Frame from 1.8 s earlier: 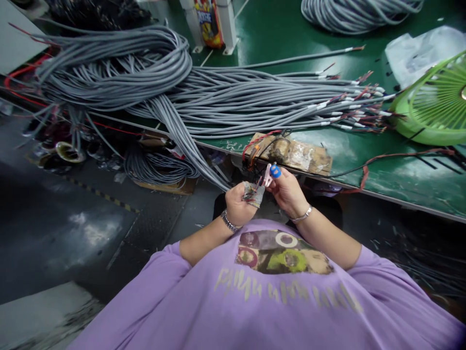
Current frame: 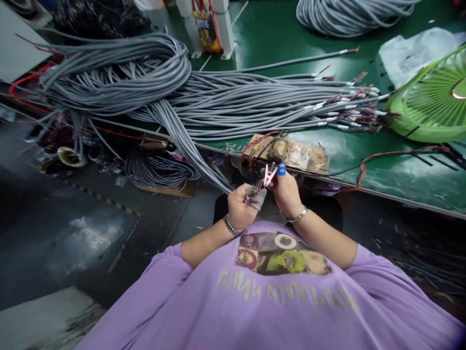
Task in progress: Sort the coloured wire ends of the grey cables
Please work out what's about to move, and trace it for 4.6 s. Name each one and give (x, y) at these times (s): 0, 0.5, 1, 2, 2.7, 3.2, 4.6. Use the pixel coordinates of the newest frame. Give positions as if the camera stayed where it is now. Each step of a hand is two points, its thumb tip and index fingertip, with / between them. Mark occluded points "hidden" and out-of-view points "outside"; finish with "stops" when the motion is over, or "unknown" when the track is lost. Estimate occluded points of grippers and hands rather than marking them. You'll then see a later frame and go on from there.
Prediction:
left hand: (267, 194)/(258, 200) (266, 195)/(257, 202) (262, 198)/(263, 193) (271, 213)/(264, 208) (264, 201)/(259, 208) (270, 206)/(262, 209) (254, 193)/(251, 203)
right hand: (280, 164)/(270, 180) (284, 160)/(268, 174) (286, 174)/(285, 180) (259, 200)/(263, 199) (257, 197)/(260, 193) (256, 196)/(262, 196) (258, 200)/(264, 202)

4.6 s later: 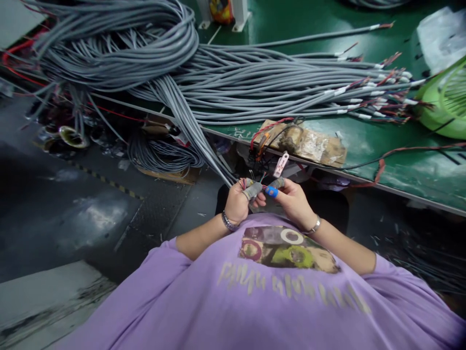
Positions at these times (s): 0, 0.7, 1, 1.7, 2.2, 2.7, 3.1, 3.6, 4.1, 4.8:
left hand: (262, 183)/(258, 193) (271, 194)/(263, 201) (277, 199)/(266, 205) (266, 186)/(260, 197) (268, 190)/(261, 200) (274, 195)/(263, 203) (272, 195)/(263, 205) (270, 191)/(263, 202) (275, 191)/(266, 198) (278, 190)/(268, 196)
right hand: (267, 191)/(272, 193) (266, 188)/(271, 189) (273, 176)/(279, 181) (267, 186)/(271, 188) (267, 188)/(269, 184) (271, 182)/(278, 185) (270, 187)/(269, 185) (270, 185)/(273, 188) (286, 161)/(279, 170) (296, 146)/(275, 163)

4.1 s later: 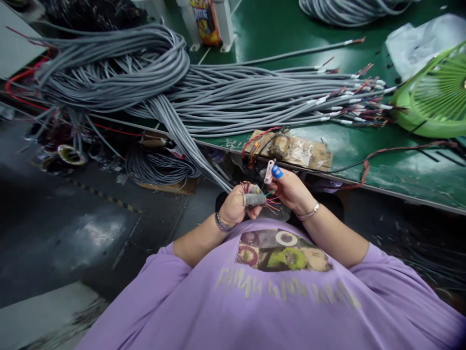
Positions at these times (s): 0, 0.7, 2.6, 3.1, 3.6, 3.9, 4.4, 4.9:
left hand: (266, 197)/(259, 205) (269, 196)/(261, 203) (265, 191)/(258, 200) (264, 192)/(259, 200) (263, 189)/(259, 199) (265, 191)/(260, 200) (267, 188)/(261, 199) (267, 188)/(259, 197)
right hand: (275, 168)/(270, 177) (284, 153)/(266, 170) (278, 158)/(265, 170) stops

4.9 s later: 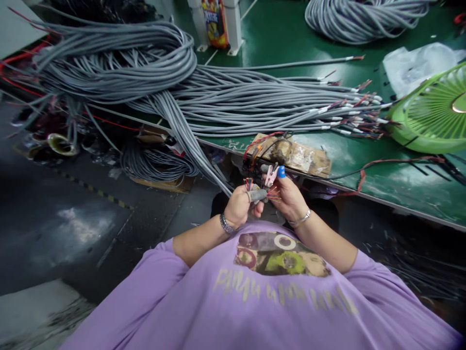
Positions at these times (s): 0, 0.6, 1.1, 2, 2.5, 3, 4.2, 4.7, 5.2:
left hand: (268, 190)/(260, 199) (267, 196)/(260, 205) (266, 200)/(258, 209) (258, 187)/(255, 197) (260, 190)/(258, 196) (265, 188)/(262, 195) (263, 189)/(257, 200) (269, 189)/(260, 200) (265, 196)/(259, 206)
right hand: (281, 164)/(266, 175) (286, 163)/(269, 175) (272, 192)/(271, 195) (274, 190)/(274, 195) (284, 162)/(268, 176) (281, 161)/(266, 174) (280, 167)/(270, 179) (283, 158)/(265, 173) (279, 180)/(270, 191)

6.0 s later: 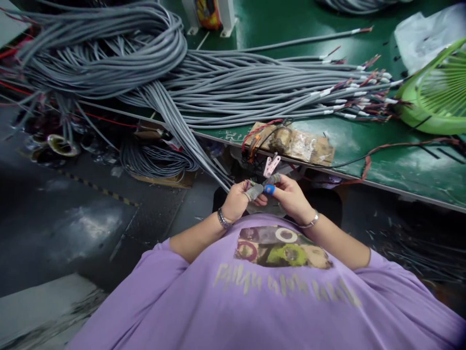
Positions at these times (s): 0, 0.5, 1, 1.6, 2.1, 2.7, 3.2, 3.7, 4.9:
left hand: (264, 186)/(262, 193) (258, 188)/(257, 197) (264, 193)/(259, 205) (261, 188)/(254, 198) (269, 184)/(261, 194) (261, 181)/(258, 192) (265, 182)/(260, 193) (275, 200)/(265, 204) (257, 185)/(256, 191)
right hand: (264, 187)/(269, 187) (260, 185)/(266, 187) (258, 189)/(259, 186) (282, 156)/(270, 170) (279, 151)/(267, 168) (282, 152)/(268, 167) (285, 150)/(268, 166) (263, 189)/(267, 191) (259, 183)/(265, 187)

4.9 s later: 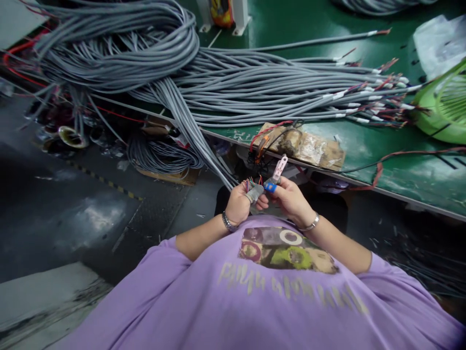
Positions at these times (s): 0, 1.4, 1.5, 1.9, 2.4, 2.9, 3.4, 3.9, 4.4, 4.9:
left hand: (263, 186)/(261, 193) (278, 186)/(271, 194) (279, 186)/(271, 195) (272, 191)/(265, 200) (273, 181)/(267, 190) (271, 185)/(266, 192) (281, 202)/(270, 205) (271, 189)/(265, 197) (265, 186)/(262, 194) (263, 185)/(260, 193)
right hand: (266, 185)/(272, 189) (294, 149)/(276, 167) (294, 149)/(277, 166) (300, 151)/(276, 170) (294, 156)/(282, 173) (297, 151)/(276, 167) (269, 189)/(271, 191) (271, 188)/(273, 188) (267, 186)/(271, 188) (273, 178)/(282, 183)

